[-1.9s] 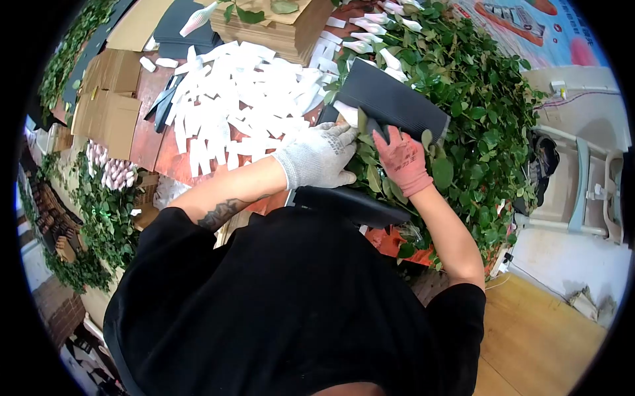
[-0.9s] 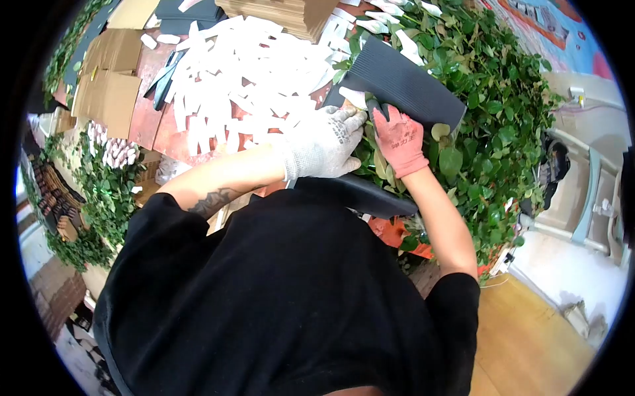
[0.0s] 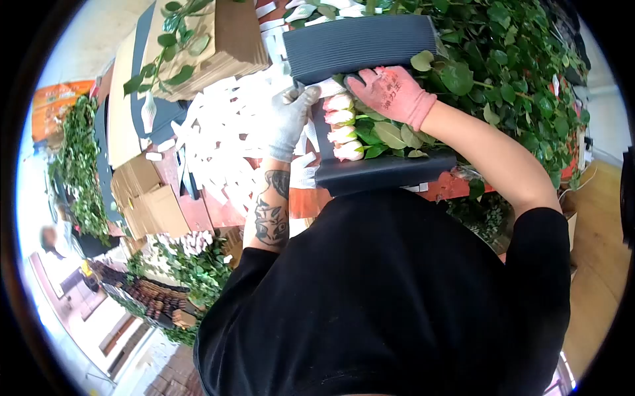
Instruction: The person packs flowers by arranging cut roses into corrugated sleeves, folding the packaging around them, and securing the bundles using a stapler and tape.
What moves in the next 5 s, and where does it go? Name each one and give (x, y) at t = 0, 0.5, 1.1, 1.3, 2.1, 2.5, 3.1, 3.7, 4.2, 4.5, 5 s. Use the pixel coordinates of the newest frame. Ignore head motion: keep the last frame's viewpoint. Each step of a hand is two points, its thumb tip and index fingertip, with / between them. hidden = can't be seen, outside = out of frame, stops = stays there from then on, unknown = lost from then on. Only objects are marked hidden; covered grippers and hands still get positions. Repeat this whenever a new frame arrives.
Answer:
black corrugated wrapping sheet: (372, 107) (372, 107) (372, 107) (372, 107) (372, 107) (372, 107) (372, 107) (363, 163) (369, 111) (362, 109) (361, 107)
pink long-stemmed rose: (355, 85) (357, 88) (346, 86) (346, 87) (346, 87) (346, 87) (347, 80) (329, 109) hidden hidden hidden
left hand: (317, 88)/(313, 103) (246, 114)/(255, 119) (350, 138)/(346, 114) (329, 126)/(340, 115) (309, 110)/(328, 103) (319, 121)/(339, 107) (324, 134)/(340, 114) (316, 207)/(322, 225) (322, 102)/(303, 79) (317, 91)/(302, 84) (306, 109)/(304, 112)
right hand: (367, 89)/(350, 76) (367, 91)/(349, 81) (366, 87)/(345, 80) (375, 94)/(353, 79) (366, 123)/(369, 109) (366, 121)/(364, 104) (361, 90)/(367, 81) (394, 236)/(373, 188) (389, 136)/(369, 122) (381, 130)/(359, 105) (388, 149)/(364, 130)

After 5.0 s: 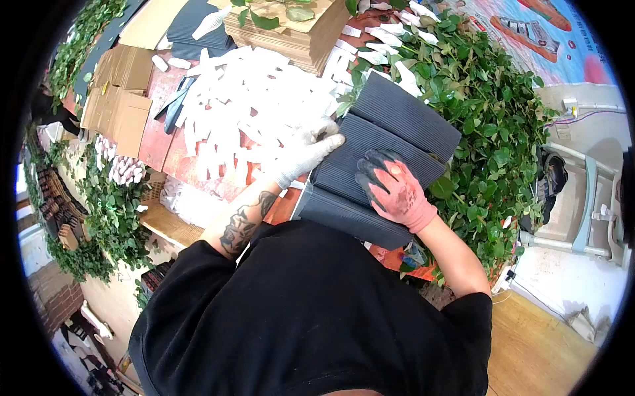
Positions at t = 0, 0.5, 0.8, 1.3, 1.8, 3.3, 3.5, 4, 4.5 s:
black plier stapler: (175, 103) (175, 103) (173, 105) (181, 110) (196, 84) (173, 122) stops
small brown cardboard piece: hidden hidden hidden hidden hidden hidden hidden (124, 142) (385, 170)
left hand: (342, 136)/(337, 136) (335, 129)/(328, 127) (181, 114)/(164, 99) (175, 121)/(190, 101) (175, 93)/(191, 60) (190, 120)/(183, 98) (156, 115)/(142, 98) (121, 162)/(118, 159) (308, 227)/(316, 187)
right hand: (373, 204)/(367, 180) (365, 188)/(367, 153) (366, 189)/(368, 153) (359, 189)/(364, 154) (357, 190)/(365, 157) (374, 190)/(374, 155) (371, 188)/(373, 153) (370, 185)/(372, 150) (400, 184)/(391, 175)

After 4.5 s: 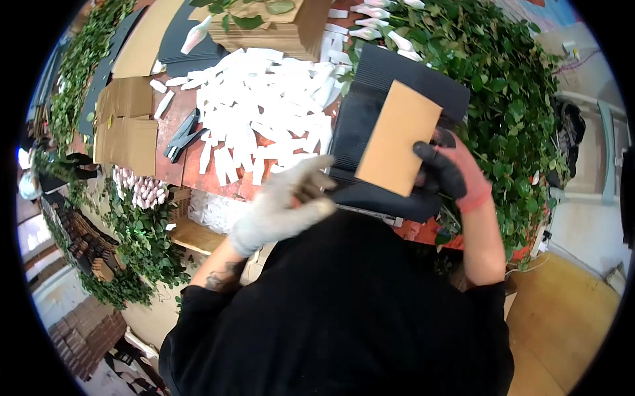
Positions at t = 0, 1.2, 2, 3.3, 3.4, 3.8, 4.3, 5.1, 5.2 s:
small brown cardboard piece: (399, 138) (374, 140) stops
bunch of three pink roses: (451, 61) (451, 61) (448, 76) hidden hidden (439, 155) (453, 173) (437, 158) (437, 156)
left hand: (328, 206)/(330, 166) (367, 187)/(373, 157) (377, 181)/(382, 154) (359, 181)/(373, 146) (350, 185)/(363, 148) (330, 151)/(332, 130) (380, 138)/(393, 116) (369, 138)/(377, 117) (368, 140)/(374, 119)
right hand: (415, 146)/(404, 140) (396, 230)/(387, 194) (434, 76)/(431, 68) unknown

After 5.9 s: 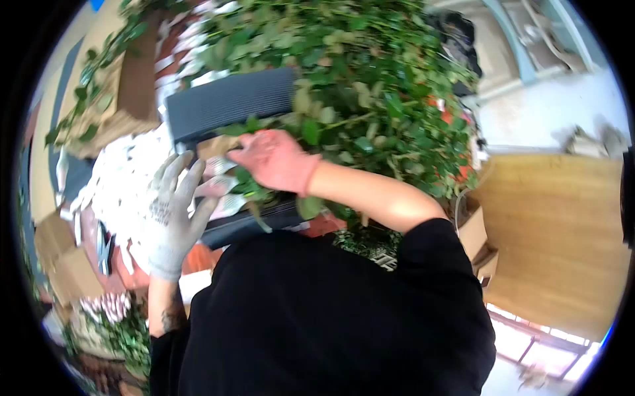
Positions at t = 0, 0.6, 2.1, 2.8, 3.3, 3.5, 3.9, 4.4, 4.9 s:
bunch of three pink roses: (283, 163) (296, 156) (270, 163) (278, 169) (265, 170) (268, 171) stops
left hand: (210, 199)/(199, 164) (231, 207)/(224, 159) (216, 214)/(212, 205) (172, 217)/(173, 214) (225, 234)/(227, 217) (225, 234)/(225, 217) (201, 201)/(201, 192) (232, 227)/(222, 198) (229, 226)/(220, 194)
right hand: (246, 160)/(240, 157) (368, 110)/(358, 93) (249, 200)/(231, 190) (257, 205)/(240, 195) (245, 196)/(237, 188) (248, 195)/(240, 188) (252, 195)/(240, 182) (250, 187)/(237, 172) (244, 174)/(226, 157)

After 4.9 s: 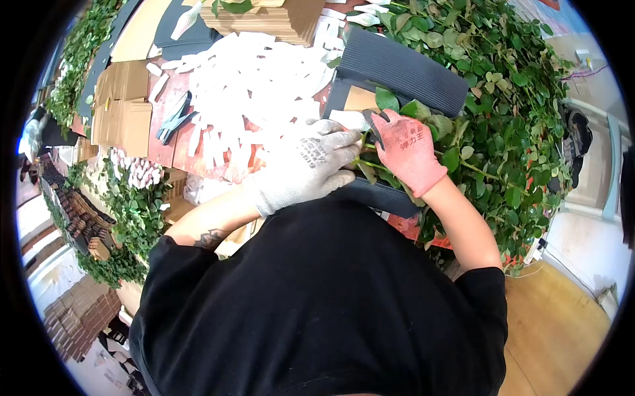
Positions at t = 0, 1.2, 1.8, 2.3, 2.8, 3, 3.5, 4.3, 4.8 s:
bunch of three pink roses: (412, 153) (413, 157) (423, 167) stops
pink long-stemmed rose: hidden hidden hidden hidden (448, 4) (449, 11) hidden (464, 134) (426, 128)
rose with white foam net: hidden hidden hidden hidden hidden hidden (548, 16) (514, 55) (514, 55)
left hand: (349, 176)/(360, 142) (355, 195)/(362, 153) (369, 183)/(377, 127) (364, 179)/(369, 122) (364, 180)/(367, 124) (367, 177)/(368, 124) (362, 183)/(369, 127) stops
right hand: (382, 140)/(375, 115) (388, 139)/(379, 128) (452, 6)/(453, 2) unknown

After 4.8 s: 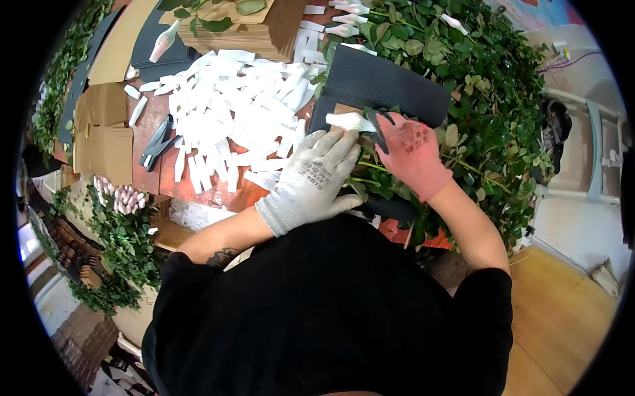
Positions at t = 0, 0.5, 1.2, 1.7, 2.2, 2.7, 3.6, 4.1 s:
pink long-stemmed rose: (412, 141) (407, 142) (408, 146) (424, 151) stops
pink long-stemmed rose: hidden hidden hidden (428, 21) (436, 26) hidden (426, 132) (412, 121)
left hand: (356, 199)/(356, 147) (338, 124)/(344, 112) (298, 131)/(306, 100) (365, 176)/(363, 126) (365, 176)/(367, 127) (368, 175)/(371, 130) (362, 182)/(359, 136) (359, 177)/(358, 139)
right hand: (380, 143)/(376, 118) (384, 145)/(371, 121) (382, 144)/(370, 122) (414, 22)/(410, 11) (437, 21)/(433, 16) unknown

